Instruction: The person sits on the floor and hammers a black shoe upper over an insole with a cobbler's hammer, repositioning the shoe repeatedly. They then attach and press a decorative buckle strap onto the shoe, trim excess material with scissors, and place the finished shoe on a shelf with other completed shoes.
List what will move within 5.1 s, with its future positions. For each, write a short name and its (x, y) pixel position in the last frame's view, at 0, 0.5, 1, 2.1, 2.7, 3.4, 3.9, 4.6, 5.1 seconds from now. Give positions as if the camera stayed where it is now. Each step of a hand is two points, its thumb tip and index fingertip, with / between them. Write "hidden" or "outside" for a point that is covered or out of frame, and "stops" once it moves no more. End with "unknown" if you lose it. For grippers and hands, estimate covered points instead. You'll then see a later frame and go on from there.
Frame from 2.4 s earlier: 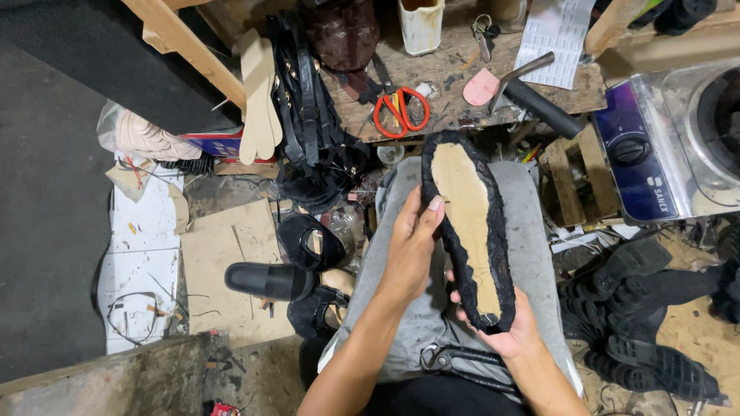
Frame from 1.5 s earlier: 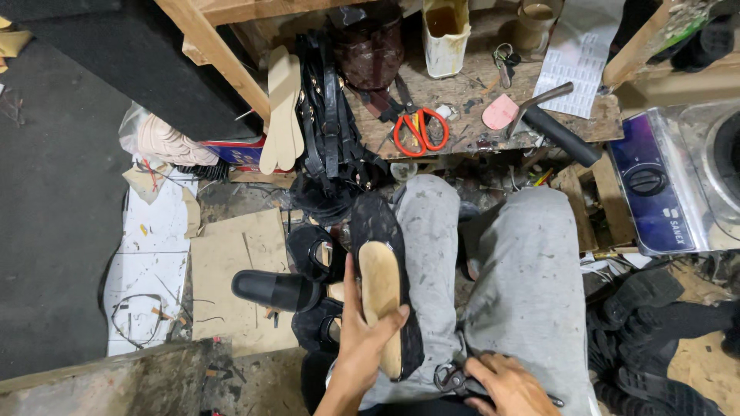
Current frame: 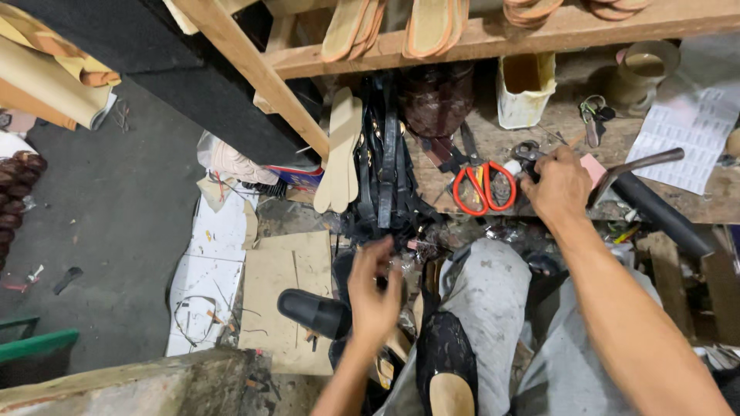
black strap with gold buckle: hidden (382, 150) (402, 192) (478, 387) (329, 340) (400, 316) (404, 327) (475, 391) (470, 400)
red-handled scissors: (480, 178) (480, 178) (480, 178) (480, 178) (480, 178) (475, 177) (522, 192) outside outside
left hand: (396, 265)/(390, 243) (385, 172)/(376, 160) (401, 193)/(403, 168) (401, 395)/(387, 369) (310, 336)/(316, 318) (395, 303)/(398, 287) (407, 324)/(411, 311) (464, 408)/(498, 369) outside/(499, 378)
right hand: (524, 182)/(539, 171) (524, 174)/(542, 156) (513, 169)/(511, 161) (524, 386)/(515, 364) (589, 294)/(578, 281) (478, 194)/(481, 169) (501, 205)/(514, 190) outside/(505, 403) outside/(502, 387)

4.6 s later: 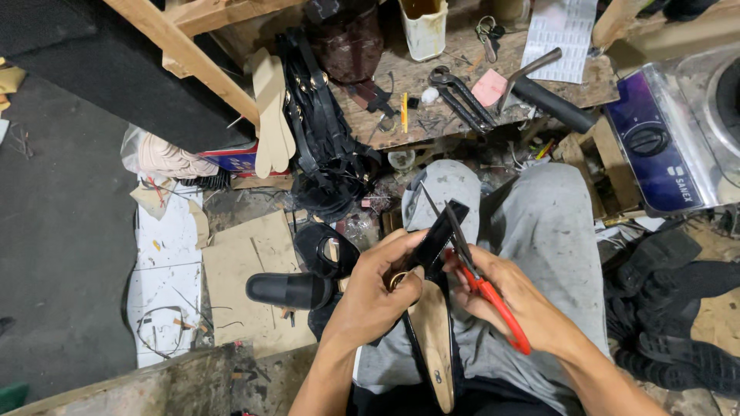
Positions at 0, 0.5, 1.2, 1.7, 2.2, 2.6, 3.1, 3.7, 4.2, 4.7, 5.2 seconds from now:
black lace shoe on a last: (431, 329) (431, 329) (431, 329) (431, 329) (431, 329) (431, 329) (442, 311) (492, 335) (444, 333) (442, 334) (478, 337)
black strap with gold buckle: (421, 260) (418, 268) (388, 255) (329, 246) (371, 247) (435, 332) (445, 335) (492, 387) (447, 384) (447, 390) (485, 389)
red-handled scissors: (474, 277) (477, 283) (469, 245) (415, 103) (423, 106) stops
left hand: (415, 277)/(435, 236) (413, 287)/(438, 243) (388, 260)/(391, 231) (312, 235)/(311, 234) (333, 242)/(336, 233) (364, 334)/(368, 339) (414, 340)/(414, 340) (435, 369)/(433, 362) (412, 370)/(409, 371) (411, 372)/(409, 370) (430, 376)/(424, 373)
right hand: (460, 300)/(450, 270) (463, 304)/(449, 264) (451, 253)/(466, 269) (420, 114)/(429, 96) (411, 259)/(405, 239) (513, 328)/(510, 326) (482, 332)/(483, 335) (514, 361)/(494, 335) (488, 368)/(497, 362) (487, 372)/(496, 369) (501, 361)/(480, 341)

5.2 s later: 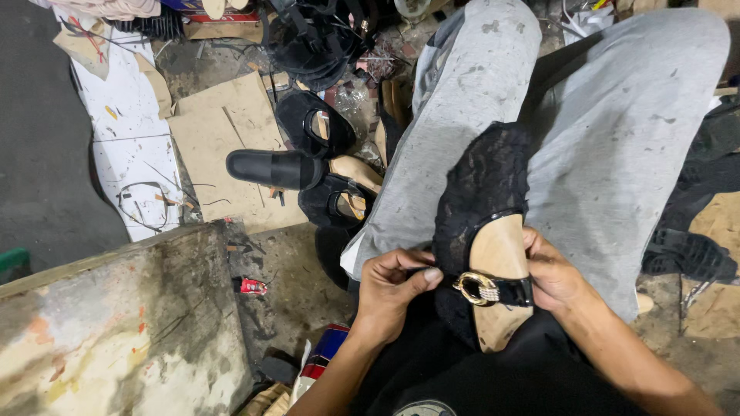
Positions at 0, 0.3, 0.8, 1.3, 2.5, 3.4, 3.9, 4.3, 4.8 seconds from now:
black lace shoe on a last: (488, 237) (424, 274) (395, 289) (422, 316) (497, 236) (437, 352) (445, 371) (421, 364) (422, 284)
black strap with gold buckle: (488, 289) (424, 343) (416, 343) (440, 369) (457, 298) (463, 353) (445, 351) (433, 349) (421, 348)
left hand: (431, 275)/(424, 273) (402, 283)/(410, 261) (394, 272)/(415, 282) (414, 265)/(425, 275) (446, 246)/(459, 233) (431, 313)/(434, 312) (437, 325)/(440, 329) (426, 310)/(430, 317) (402, 268)/(403, 254)
right hand: (509, 262)/(487, 239) (488, 301)/(498, 289) (479, 294)/(486, 294) (481, 314)/(477, 300) (517, 270)/(521, 246) (500, 398)/(474, 324) (494, 364)/(497, 351) (498, 370)/(487, 369) (475, 286)/(483, 281)

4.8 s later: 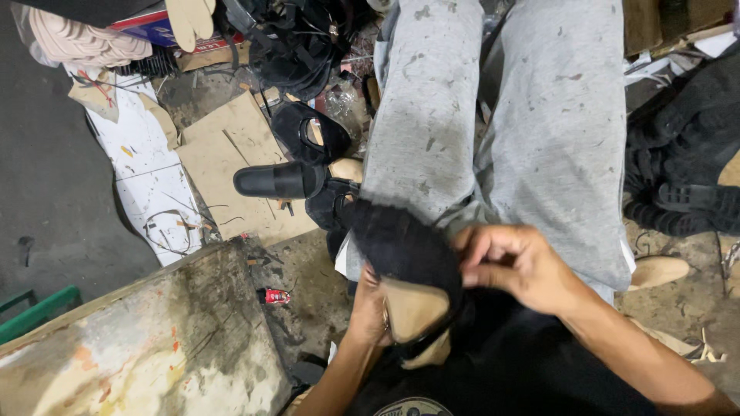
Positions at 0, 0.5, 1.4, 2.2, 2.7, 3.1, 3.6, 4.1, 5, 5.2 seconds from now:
black lace shoe on a last: (410, 283) (440, 213) (524, 228) (457, 257) (474, 257) (473, 256) (392, 321) (440, 355) (558, 152) (578, 46)
black strap with gold buckle: (422, 344) (439, 231) (529, 278) (442, 340) (464, 315) (458, 325) (443, 385) (467, 316) (504, 208) (501, 101)
left hand: (399, 267)/(399, 253) (405, 245)/(403, 249) (441, 279)/(431, 273) (418, 282)/(412, 275) (419, 285)/(413, 288) (417, 282)/(412, 284) (423, 271)/(424, 296) (442, 296)/(457, 315) (458, 176)/(453, 169) (467, 80)/(459, 54)
right hand: (466, 278)/(474, 272) (475, 233)/(481, 227) (516, 234)/(503, 230) (496, 286)/(486, 269) (508, 284)/(489, 264) (507, 292)/(492, 272) (481, 327)/(484, 320) (506, 342)/(501, 333) (595, 156)/(647, 56) (608, 64)/outside

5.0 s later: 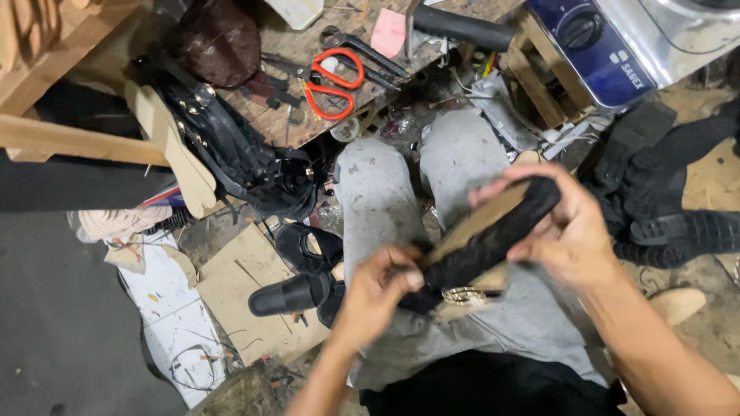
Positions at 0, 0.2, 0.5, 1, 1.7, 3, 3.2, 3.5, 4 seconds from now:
black lace shoe on a last: (483, 245) (460, 177) (451, 192) (420, 210) (413, 208) (424, 209) stops
black strap with gold buckle: (462, 296) (423, 221) (418, 235) hidden hidden (407, 232) stops
left hand: (417, 278)/(413, 271) (395, 213)/(383, 198) (418, 243)/(405, 229) (423, 254)/(379, 212) (418, 253)/(378, 206) (409, 260)/(396, 244) (408, 259)/(396, 244) (404, 261)/(392, 235) (402, 262)/(393, 237)
right hand: (507, 246)/(512, 172) (488, 182)/(507, 113) (509, 212)/(491, 171) (425, 233)/(406, 220) (422, 233)/(405, 220) (428, 243)/(427, 232) (429, 242)/(428, 231) (432, 240)/(431, 230) (432, 236)/(432, 227)

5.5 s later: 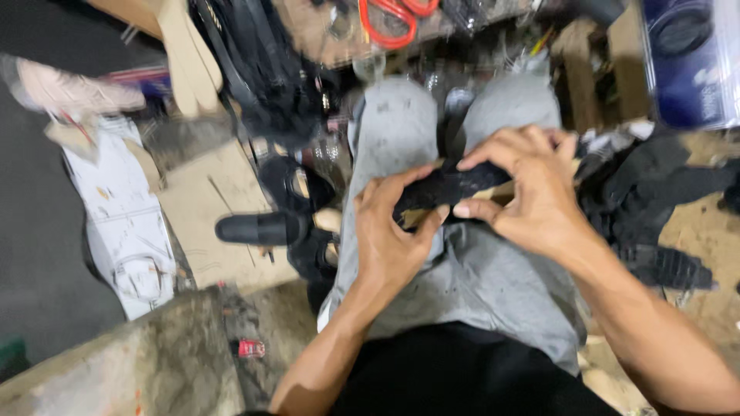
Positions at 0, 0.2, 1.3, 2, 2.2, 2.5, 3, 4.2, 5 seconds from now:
black lace shoe on a last: (468, 194) (458, 191) (469, 113) (470, 114) (471, 121) (474, 118) (480, 114) (451, 196) (509, 169)
black strap with gold buckle: (451, 210) (442, 198) (446, 122) (447, 133) (446, 138) (454, 129) (450, 118) (453, 254) (495, 229)
black-handled cobbler's hammer: (599, 8) (599, 8) (729, 229) (515, 189) (508, 198) (628, 302) (491, 199) (584, 356) (584, 356)
left hand: (440, 213)/(426, 170) (416, 197)/(402, 173) (392, 96)/(392, 90) (392, 102)/(396, 98) (394, 104)/(398, 97) (398, 104)/(402, 100) (401, 99)/(405, 93) (349, 181)/(497, 158) (424, 224)/(465, 218)
right hand: (459, 217)/(468, 170) (454, 209)/(462, 163) (711, 244)/(708, 213) (492, 211)/(497, 198) (473, 210)/(481, 188) (537, 262)/(541, 232) (478, 213)/(485, 197) (463, 328)/(531, 221) (476, 273)/(608, 210)

